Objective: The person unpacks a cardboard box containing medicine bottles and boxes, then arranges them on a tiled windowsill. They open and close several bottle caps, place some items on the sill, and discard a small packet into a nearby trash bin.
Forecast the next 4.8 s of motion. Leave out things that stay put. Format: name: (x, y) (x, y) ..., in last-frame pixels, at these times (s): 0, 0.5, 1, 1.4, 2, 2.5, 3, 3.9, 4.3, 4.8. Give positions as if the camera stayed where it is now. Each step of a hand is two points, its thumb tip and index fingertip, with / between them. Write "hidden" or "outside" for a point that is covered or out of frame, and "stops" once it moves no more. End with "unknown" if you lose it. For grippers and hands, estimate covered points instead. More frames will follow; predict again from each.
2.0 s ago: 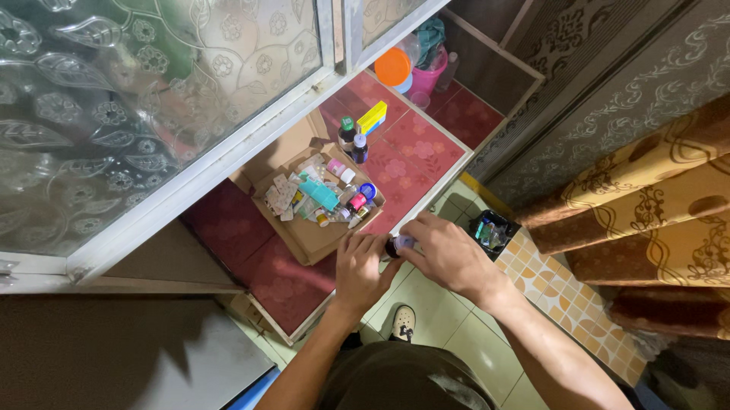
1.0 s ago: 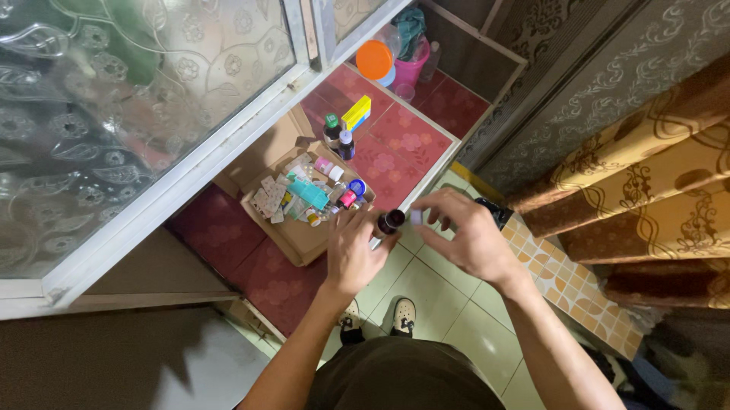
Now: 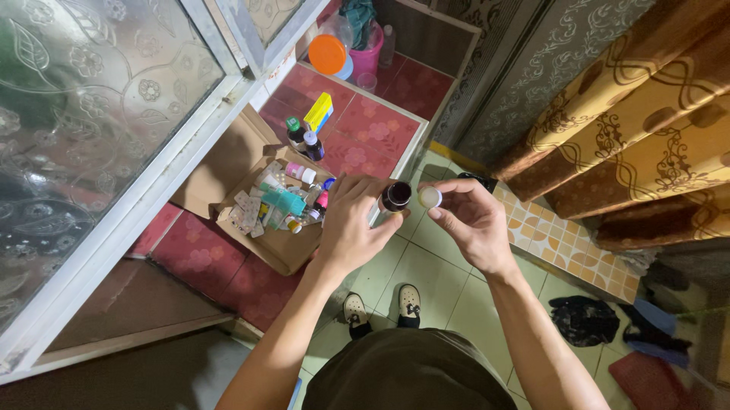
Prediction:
brown bottle with yellow label: (392, 198) (392, 215) (384, 219) (382, 220) (382, 218) (382, 220) (379, 215) (377, 208) (376, 199) (364, 186)
pale lavender bottle cap: (430, 197) (408, 201) (394, 206) (393, 206) (391, 203) (395, 206) (389, 198) (384, 192) (380, 178) (352, 158)
left hand: (399, 213)/(392, 189) (398, 234)/(392, 203) (393, 234)/(383, 206) (390, 234)/(383, 205) (390, 230)/(383, 202) (393, 232)/(384, 204) (390, 228)/(382, 199) (389, 222)/(380, 193) (392, 214)/(376, 191) (370, 198)/(365, 183)
right hand: (434, 213)/(437, 190) (421, 212)/(408, 188) (409, 212)/(391, 195) (403, 214)/(397, 192) (405, 206)/(392, 187) (398, 196)/(418, 192) (396, 198)/(397, 186) (394, 195)/(400, 178) (401, 184)/(399, 172) (383, 215)/(391, 190)

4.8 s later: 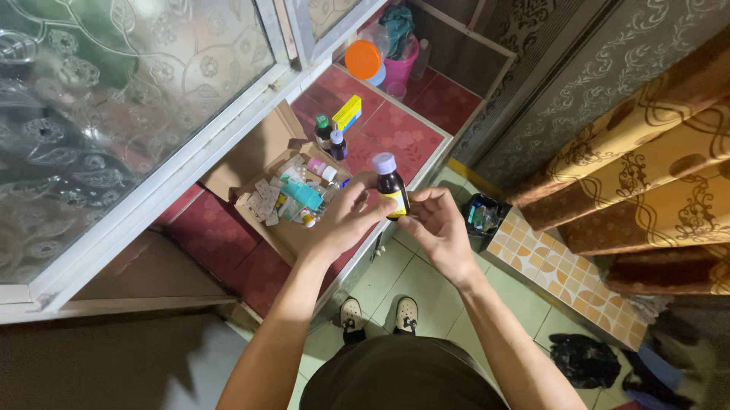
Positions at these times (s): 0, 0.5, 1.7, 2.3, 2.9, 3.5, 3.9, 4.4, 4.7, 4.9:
brown bottle with yellow label: (391, 191) (385, 197) (358, 160) (359, 158) (354, 161) stops
pale lavender bottle cap: (384, 163) (385, 183) (353, 150) stops
small brown bottle with red label: (342, 197) (342, 197) (342, 197) (342, 197) hidden hidden hidden (411, 232) (443, 242) (448, 248)
small white bottle cap: hidden hidden hidden hidden hidden hidden hidden (419, 218) (458, 226) (465, 235)
left hand: (393, 205)/(388, 189) (388, 208)/(377, 193) (357, 210)/(342, 178) (350, 216)/(336, 182) (336, 228)/(322, 201) (329, 240)/(310, 212) (336, 238)/(319, 216) (417, 245)/(408, 227) (452, 253)/(440, 234) (459, 258)/(448, 237)
right hand: (404, 222)/(414, 199) (384, 217)/(392, 188) (352, 166)/(357, 148) (353, 165)/(359, 147) (341, 211)/(329, 196) (341, 218)/(329, 203) (343, 213)/(336, 196) (421, 229)/(413, 221) (463, 229)/(459, 219) (462, 233)/(469, 229)

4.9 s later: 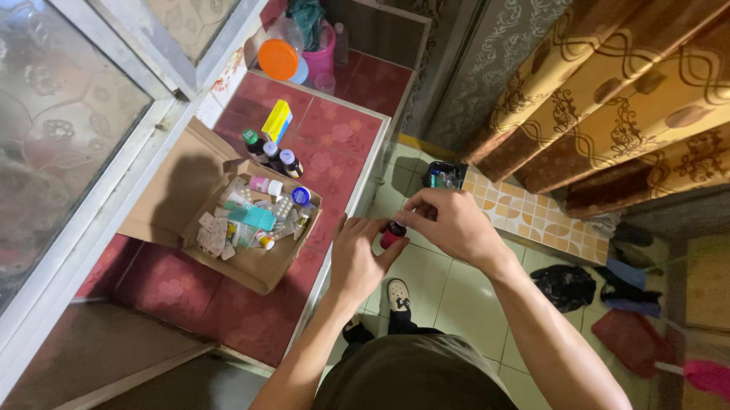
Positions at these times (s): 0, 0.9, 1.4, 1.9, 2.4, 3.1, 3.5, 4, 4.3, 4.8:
small brown bottle with red label: (391, 236) (368, 238) (367, 237) (366, 238) (363, 237) (361, 235) (352, 219) (356, 207) (353, 207) (361, 217)
small white bottle cap: (400, 221) (375, 229) (376, 226) (375, 228) (375, 227) (372, 222) (384, 207) (386, 206) (388, 197) (376, 200)
left hand: (407, 241)/(392, 223) (381, 243)/(369, 224) (380, 244)/(368, 223) (380, 243)/(365, 224) (379, 244)/(365, 224) (375, 241)/(361, 222) (362, 229)/(349, 209) (360, 216)/(349, 190) (366, 217)/(355, 210) (370, 227)/(363, 198)
right hand: (402, 217)/(410, 210) (377, 234)/(377, 210) (377, 234)/(369, 220) (377, 238)/(369, 223) (372, 232)/(371, 220) (373, 231)/(363, 219) (388, 219)/(382, 199) (397, 215)/(389, 200) (395, 207)/(390, 189) (384, 210)/(375, 189)

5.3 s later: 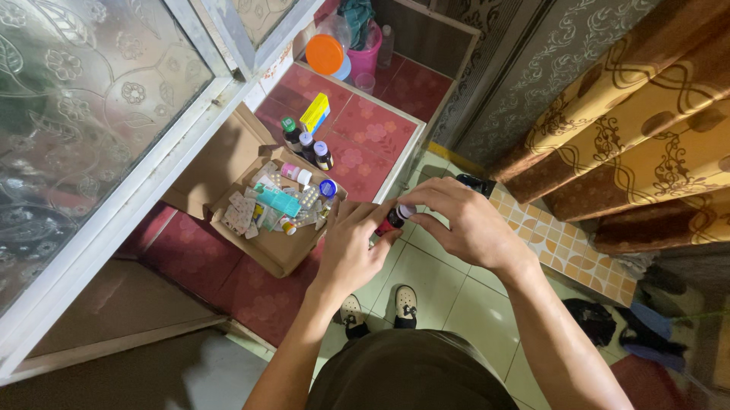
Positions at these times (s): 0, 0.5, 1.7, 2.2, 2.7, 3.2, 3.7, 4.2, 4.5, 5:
small brown bottle with red label: (389, 223) (391, 227) (390, 231) (392, 227) (393, 229) (382, 217) (366, 181) (342, 169) (341, 169) (336, 172)
small white bottle cap: (406, 210) (405, 216) (405, 221) (404, 216) (405, 219) (385, 204) (362, 173) (337, 163) stops
left hand: (396, 233)/(395, 203) (396, 237)/(395, 206) (397, 241)/(394, 211) (399, 237)/(396, 206) (401, 242)/(395, 214) (389, 223)/(381, 211) (348, 216)/(336, 198) (325, 213)/(306, 186) (308, 194)/(294, 172) (308, 183)/(289, 163)
right hand: (415, 223)/(403, 200) (410, 223)/(412, 198) (406, 225)/(413, 212) (408, 221)/(408, 197) (405, 225)/(408, 210) (392, 230)/(395, 198) (356, 191)/(364, 176) (334, 174)/(336, 158) (334, 175)/(335, 159) (344, 182)/(344, 155)

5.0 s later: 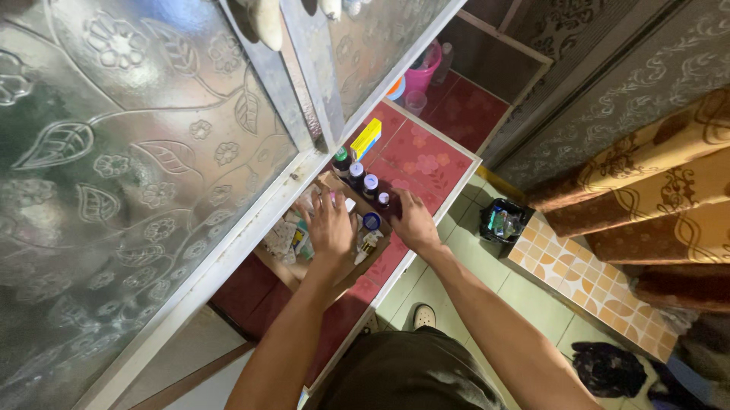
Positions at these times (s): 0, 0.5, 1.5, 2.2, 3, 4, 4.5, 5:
pink pill bottle with white cap: (342, 202) (337, 198) (426, 260) (499, 286) (504, 294) (464, 268) (427, 244) (411, 211)
left hand: (353, 214)/(336, 191) (350, 208)/(333, 186) (424, 262)/(412, 249) (490, 293)/(496, 266) (490, 302)/(491, 273) (465, 276)/(455, 259) (426, 267)/(409, 240) (402, 271)/(391, 239)
right hand: (392, 217)/(395, 190) (410, 231)/(417, 206) (433, 274)/(444, 251) (508, 306)/(513, 273) (508, 319)/(517, 281) (466, 292)/(474, 262) (420, 252)/(430, 235) (406, 216)/(414, 205)

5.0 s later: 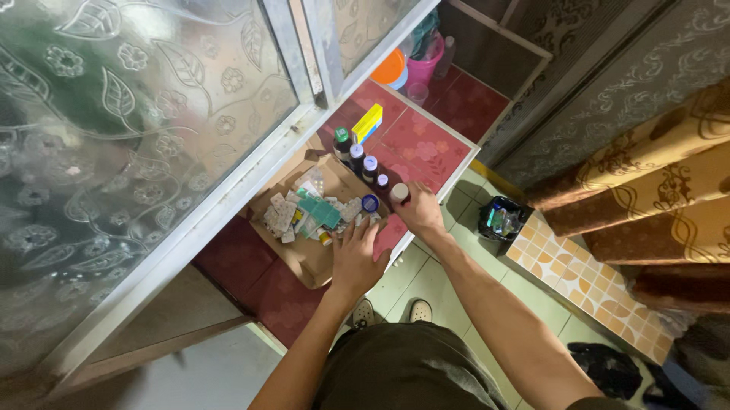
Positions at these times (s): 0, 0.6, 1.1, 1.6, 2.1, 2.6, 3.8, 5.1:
small blue ointment jar: (370, 203) (370, 203) (367, 204) (366, 205) (421, 243) (443, 267) (458, 284) (455, 276)
white jar lid with blue label: hidden hidden hidden hidden (426, 245) (446, 262) (464, 282) (485, 271)
left hand: (388, 252)/(378, 221) (386, 241)/(375, 221) (369, 212)/(361, 195) (373, 213)/(362, 196) (416, 254)/(416, 233) (440, 278)/(439, 245) (451, 294)/(456, 266) (462, 294)/(451, 257)
right hand: (395, 201)/(403, 191) (391, 204)/(396, 190) (407, 236)/(413, 210) (437, 248)/(446, 224) (437, 260)/(440, 237) (444, 279)/(448, 247) (460, 301)/(467, 270) (486, 294)/(494, 259)

